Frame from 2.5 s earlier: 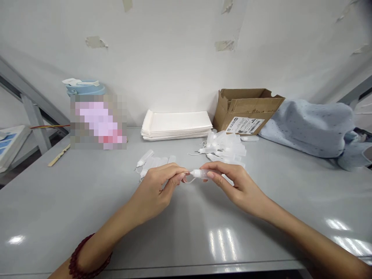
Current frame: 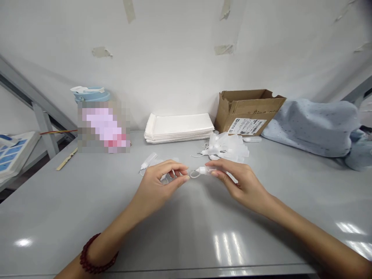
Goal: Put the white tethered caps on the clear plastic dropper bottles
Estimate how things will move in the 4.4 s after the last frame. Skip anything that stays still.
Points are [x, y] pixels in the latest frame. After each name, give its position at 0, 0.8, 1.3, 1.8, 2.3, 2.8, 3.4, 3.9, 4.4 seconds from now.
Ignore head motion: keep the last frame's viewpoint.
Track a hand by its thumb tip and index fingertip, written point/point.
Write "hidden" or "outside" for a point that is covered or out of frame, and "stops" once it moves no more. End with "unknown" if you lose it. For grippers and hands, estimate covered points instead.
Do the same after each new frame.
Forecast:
clear dropper bottle with white tethered cap: [208, 170] [204, 180] [208, 171] [189, 169] [178, 169] [193, 170] stops
clear dropper bottle with white tethered cap: hidden hidden hidden hidden [212, 153] [212, 160] [208, 170] stops
left hand: [187, 177]/[189, 174] [189, 182]/[193, 189] [188, 179]/[190, 168] [175, 181]/[175, 188] [172, 181]/[165, 194] [178, 171]/[174, 181] [185, 175]/[189, 179] [187, 176]/[191, 181] [189, 177]/[194, 182]
right hand: [213, 172]/[205, 168] [211, 180]/[201, 177] [213, 174]/[206, 168] [210, 166]/[207, 157] [212, 155]/[206, 152] [215, 158]/[209, 156] [213, 165]/[205, 166] [214, 167]/[205, 169] [215, 168]/[206, 169]

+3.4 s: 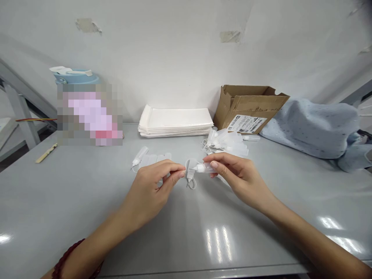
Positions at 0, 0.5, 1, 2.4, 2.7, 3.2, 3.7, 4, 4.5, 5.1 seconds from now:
left hand: [181, 172]/[186, 177] [184, 173]/[188, 179] [186, 174]/[191, 180] [185, 177]/[191, 177] [185, 175]/[187, 176] [181, 171]/[182, 180] [182, 173]/[185, 183] [179, 167]/[184, 174] [183, 174]/[185, 187] [183, 169]/[186, 182]
right hand: [213, 163]/[203, 163] [213, 165]/[203, 166] [215, 166]/[205, 167] [211, 173]/[201, 171] [211, 171]/[201, 171] [211, 172]/[203, 167] [210, 173]/[201, 171] [209, 169]/[201, 165] [209, 172]/[200, 169] [208, 170]/[201, 169]

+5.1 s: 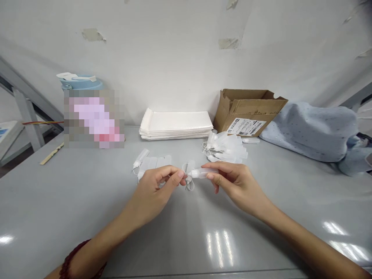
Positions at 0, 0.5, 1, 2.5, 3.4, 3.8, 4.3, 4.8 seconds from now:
clear dropper bottle with white tethered cap: [203, 173] [201, 173] [194, 169] [187, 162] stops
clear dropper bottle with white tethered cap: hidden hidden [228, 184] [210, 181] [207, 183] stops
left hand: [182, 171]/[186, 184] [184, 179]/[184, 189] [193, 181]/[190, 181] [182, 176]/[189, 171] [186, 178]/[194, 184] stops
right hand: [207, 173]/[200, 171] [218, 162]/[211, 154] [224, 172]/[226, 175] [208, 185]/[205, 183] [204, 188]/[200, 186] [205, 188]/[200, 187] [205, 189]/[201, 187] [205, 190]/[202, 190]

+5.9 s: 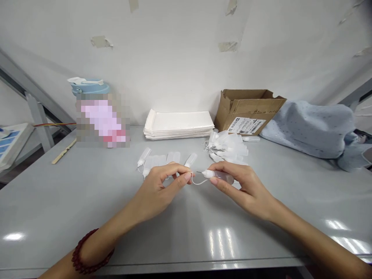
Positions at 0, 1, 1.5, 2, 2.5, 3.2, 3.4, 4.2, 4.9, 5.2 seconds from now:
clear dropper bottle with white tethered cap: [217, 176] [216, 178] [217, 178] [216, 179] [213, 178] [212, 181] [213, 178] stops
left hand: [190, 173]/[193, 182] [193, 177]/[197, 186] [191, 177]/[196, 188] [192, 178]/[198, 187] [191, 181]/[197, 184] [195, 183]/[202, 189] [193, 183]/[200, 183] [191, 181]/[199, 180] [194, 181]/[198, 184] [195, 180]/[197, 181]
right hand: [212, 177]/[208, 177] [211, 181]/[206, 180] [212, 182]/[206, 181] [212, 184]/[207, 182] [213, 186]/[205, 178] [213, 184]/[204, 181] [214, 180]/[206, 176] stops

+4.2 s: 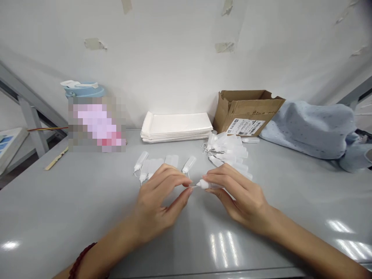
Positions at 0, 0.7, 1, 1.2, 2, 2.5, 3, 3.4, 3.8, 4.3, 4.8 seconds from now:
clear dropper bottle with white tethered cap: [210, 184] [209, 187] [210, 185] [210, 186] [183, 160] [182, 164] stops
clear dropper bottle with white tethered cap: [237, 171] [237, 171] [237, 171] [237, 171] [237, 171] [229, 183] [221, 184] [221, 179] [217, 183] stops
left hand: [188, 188]/[196, 188] [192, 188]/[196, 191] [192, 187]/[195, 188] [191, 190]/[197, 194] [175, 173]/[172, 182] [179, 182]/[172, 196] [187, 185]/[194, 172] [190, 185]/[195, 185] [191, 184]/[194, 188] stops
right hand: [214, 188]/[203, 183] [212, 188]/[201, 185] [213, 186]/[203, 184] [213, 186]/[202, 186] [222, 175]/[218, 166] [231, 183]/[229, 184] [221, 184]/[214, 188] [221, 175]/[220, 187] [218, 178]/[211, 187] stops

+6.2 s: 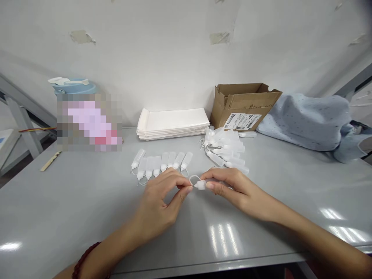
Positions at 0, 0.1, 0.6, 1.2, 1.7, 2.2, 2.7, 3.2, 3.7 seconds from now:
clear dropper bottle with white tethered cap: [208, 185] [206, 185] [208, 181] [205, 182] [207, 182] [206, 181] [175, 157] stops
clear dropper bottle with white tethered cap: [216, 159] [216, 159] [216, 159] [216, 159] [216, 159] [216, 159] [215, 159] [210, 157] [201, 168]
left hand: [189, 186]/[192, 193] [189, 186]/[193, 192] [188, 184]/[191, 185] [187, 187]/[193, 187] [184, 184]/[190, 187] [187, 186]/[192, 184] [166, 166]/[164, 173] [167, 167]/[157, 182] [178, 174]/[180, 163]
right hand: [205, 183]/[198, 189] [204, 183]/[197, 189] [205, 180]/[199, 185] [204, 186]/[194, 184] [206, 182]/[197, 182] [205, 183]/[195, 184] [212, 164]/[211, 158] [214, 161]/[210, 157] [209, 168]/[200, 163]

